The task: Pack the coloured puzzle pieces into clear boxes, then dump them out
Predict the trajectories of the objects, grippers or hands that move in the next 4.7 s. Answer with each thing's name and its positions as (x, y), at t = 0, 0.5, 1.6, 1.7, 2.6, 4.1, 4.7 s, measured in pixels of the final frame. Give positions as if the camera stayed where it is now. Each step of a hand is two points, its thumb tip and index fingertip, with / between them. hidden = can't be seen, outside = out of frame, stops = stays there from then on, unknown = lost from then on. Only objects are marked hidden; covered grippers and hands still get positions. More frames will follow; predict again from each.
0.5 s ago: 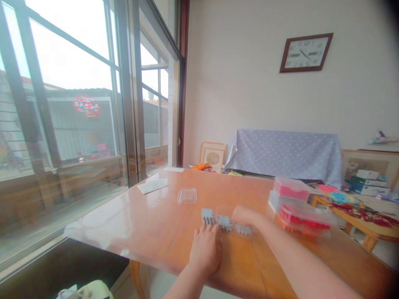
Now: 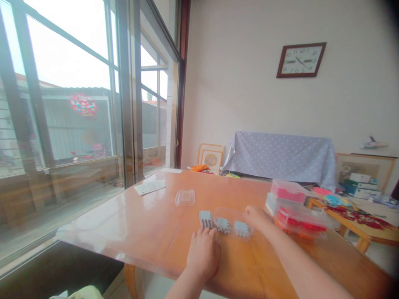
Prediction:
grey puzzle piece: (205, 214) (205, 214) (204, 214) (204, 214) (237, 218) (228, 217) (223, 221)
left hand: (216, 241)/(218, 240) (211, 238)/(213, 245) stops
right hand: (247, 214)/(248, 218) (235, 207)/(233, 201) (210, 218)/(204, 207) (209, 220)/(203, 208) (244, 224)/(237, 215) (231, 214)/(229, 217) (225, 213)/(228, 218)

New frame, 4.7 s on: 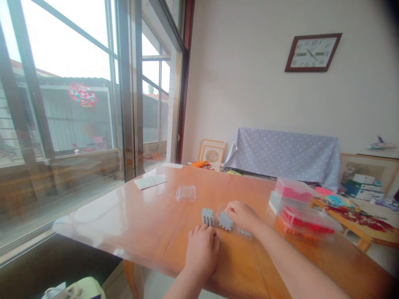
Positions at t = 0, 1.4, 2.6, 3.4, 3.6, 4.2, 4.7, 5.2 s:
grey puzzle piece: (208, 213) (208, 213) (208, 213) (207, 213) (206, 211) (242, 220) (242, 228) (244, 229)
left hand: (215, 235)/(216, 243) (220, 244)/(225, 229) (222, 248)/(226, 230) stops
right hand: (228, 211)/(230, 216) (233, 225)/(232, 225) (231, 221)/(231, 221) (212, 220)/(205, 208) (212, 218)/(206, 206) (251, 227)/(242, 215) (250, 229)/(244, 231) (233, 215)/(228, 213)

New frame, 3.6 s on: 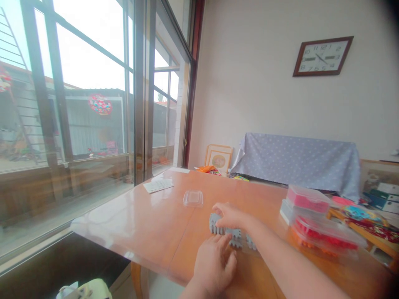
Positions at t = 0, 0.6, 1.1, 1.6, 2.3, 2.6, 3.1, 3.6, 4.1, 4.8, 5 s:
grey puzzle piece: (214, 218) (253, 228) (252, 237) (254, 238) (254, 238) (254, 238) hidden hidden hidden hidden hidden
grey puzzle piece: hidden (217, 221) (217, 221) (217, 221) (213, 219) (231, 215) (251, 234) (251, 238) stops
grey puzzle piece: hidden hidden hidden hidden hidden (216, 223) (216, 223) (216, 223) (214, 223) (229, 217) (231, 229)
left hand: (232, 257)/(236, 240) (232, 255)/(235, 239) (232, 256)/(235, 238) (231, 257)/(235, 239) (233, 256)/(235, 242) (231, 256)/(234, 239) (232, 257)/(235, 239) (232, 257)/(234, 239) (226, 255)/(228, 258) stops
right hand: (221, 225)/(214, 212) (262, 236)/(252, 223) (260, 238)/(255, 241) (242, 223)/(238, 221) (218, 224)/(213, 218) (234, 224)/(228, 214) (261, 237)/(252, 231) (255, 231)/(254, 235) (217, 230)/(213, 220) (234, 223)/(229, 215) (240, 230)/(233, 223)

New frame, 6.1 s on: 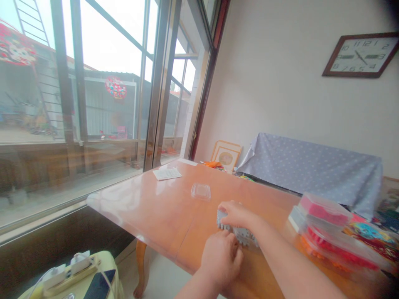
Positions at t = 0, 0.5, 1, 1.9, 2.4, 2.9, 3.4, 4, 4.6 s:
grey puzzle piece: (222, 217) (259, 227) (259, 235) stops
grey puzzle piece: hidden (224, 219) (224, 219) (227, 216) (219, 211) (221, 209) (222, 207) stops
right hand: (225, 221)/(220, 212) (263, 231)/(256, 220) (250, 221)/(245, 210) (240, 217)/(236, 206) (226, 213)/(223, 210) (218, 204)/(220, 207) (229, 213)/(221, 205) (230, 213)/(227, 206) (227, 215)/(230, 211)

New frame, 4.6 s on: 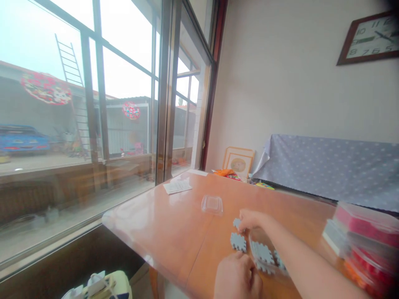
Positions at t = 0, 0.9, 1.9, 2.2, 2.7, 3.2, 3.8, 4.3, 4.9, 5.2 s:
grey puzzle piece: (238, 223) (261, 248) (262, 248) (263, 248) (263, 248) hidden hidden hidden hidden hidden
grey puzzle piece: (238, 240) (238, 240) (238, 229) (270, 230) (288, 254) stops
grey puzzle piece: hidden hidden (239, 242) (239, 242) (239, 242) (238, 241) (240, 222) (261, 242) stops
left hand: (252, 277)/(254, 281) (253, 272)/(254, 282) (252, 274)/(253, 282) (253, 271)/(253, 282) (254, 271)/(254, 282) (256, 274)/(254, 288) (255, 274)/(252, 287) (256, 273)/(253, 285) (254, 271)/(253, 280) (250, 266)/(251, 273)
right hand: (243, 232)/(245, 228) (274, 257)/(266, 241) (245, 240)/(238, 229) (280, 244)/(267, 229) (300, 256)/(286, 242) (242, 247)/(237, 235) (245, 231)/(239, 220) (274, 251)/(261, 237) (305, 233)/(297, 232) (309, 237)/(303, 245)

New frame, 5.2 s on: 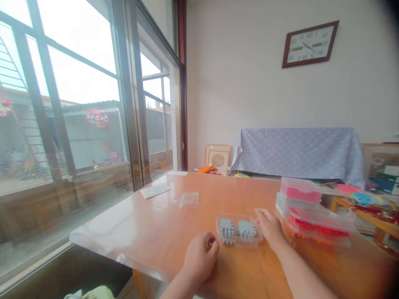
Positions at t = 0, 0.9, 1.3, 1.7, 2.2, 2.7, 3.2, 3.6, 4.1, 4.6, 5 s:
clear plastic lid: (188, 199) (190, 199) (196, 207) (198, 207) (194, 194) (202, 191) (235, 214) (236, 222) stops
left hand: (213, 243)/(214, 248) (196, 212)/(198, 212) (194, 212)/(192, 212) (199, 218)/(190, 204) (190, 205)/(189, 206) (187, 192)/(190, 189) (218, 204)/(223, 204) (215, 204)/(217, 208) (219, 212)/(218, 220) (220, 213)/(218, 218) (218, 209)/(217, 218)
right hand: (258, 210)/(256, 217) (256, 208)/(256, 216) (257, 208)/(255, 214) (257, 209)/(256, 216) (258, 208)/(255, 215) (261, 205)/(259, 214) (254, 205)/(249, 213) (251, 213)/(249, 211) (250, 217)/(247, 218) stops

